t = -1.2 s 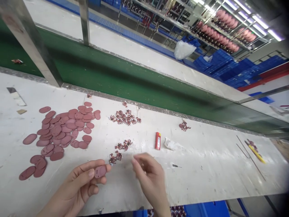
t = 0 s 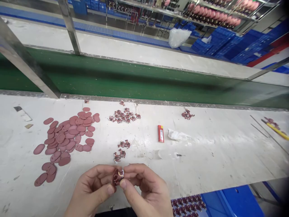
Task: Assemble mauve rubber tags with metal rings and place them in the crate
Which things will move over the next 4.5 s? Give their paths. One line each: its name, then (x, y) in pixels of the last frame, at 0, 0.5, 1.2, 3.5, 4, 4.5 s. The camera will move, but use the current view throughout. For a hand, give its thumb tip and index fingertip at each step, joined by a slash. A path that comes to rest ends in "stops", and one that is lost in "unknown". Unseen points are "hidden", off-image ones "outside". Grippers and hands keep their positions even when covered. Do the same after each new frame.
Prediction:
mauve oval rubber tag: (116, 178) (117, 177) (116, 177) hidden outside hidden
metal ring with mauve strap: (121, 174) (120, 174) (121, 171) hidden outside hidden
left hand: (115, 183)/(112, 171) (118, 181)/(113, 184) (116, 180)/(111, 182) unknown
right hand: (121, 179)/(122, 172) (121, 180)/(116, 169) (121, 178)/(120, 169) unknown

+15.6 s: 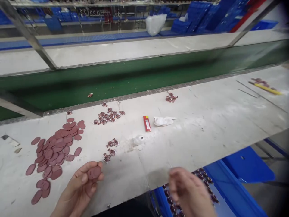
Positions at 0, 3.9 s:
clear plastic glue bottle: (138, 140) (142, 155)
mauve oval rubber tag: (94, 172) (111, 169)
left hand: (92, 171)/(95, 163) (107, 167)/(113, 160)
right hand: (172, 167)/(160, 168) (149, 148)/(136, 150)

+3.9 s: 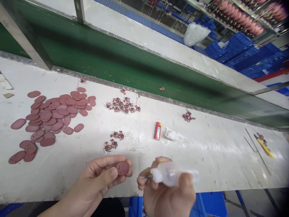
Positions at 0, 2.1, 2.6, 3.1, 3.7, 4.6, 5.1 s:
clear plastic glue bottle: (173, 174) (146, 152) stops
mauve oval rubber tag: (122, 168) (114, 170) (117, 178) (120, 180) (120, 178) (120, 176) (121, 179)
left hand: (119, 164)/(124, 158) (112, 167)/(113, 158) (115, 177)/(114, 163) (120, 183)/(112, 187) (117, 181)/(113, 187) (120, 183)/(117, 187) (120, 187)/(115, 187)

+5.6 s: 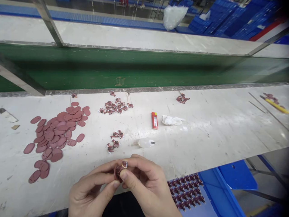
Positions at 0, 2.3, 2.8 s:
mauve oval rubber tag: (118, 172) (209, 198) (208, 198)
metal ring with mauve strap: (124, 165) (209, 196) (208, 196)
right hand: (120, 170)/(116, 169) (206, 194)/(208, 193) (203, 191)/(206, 189)

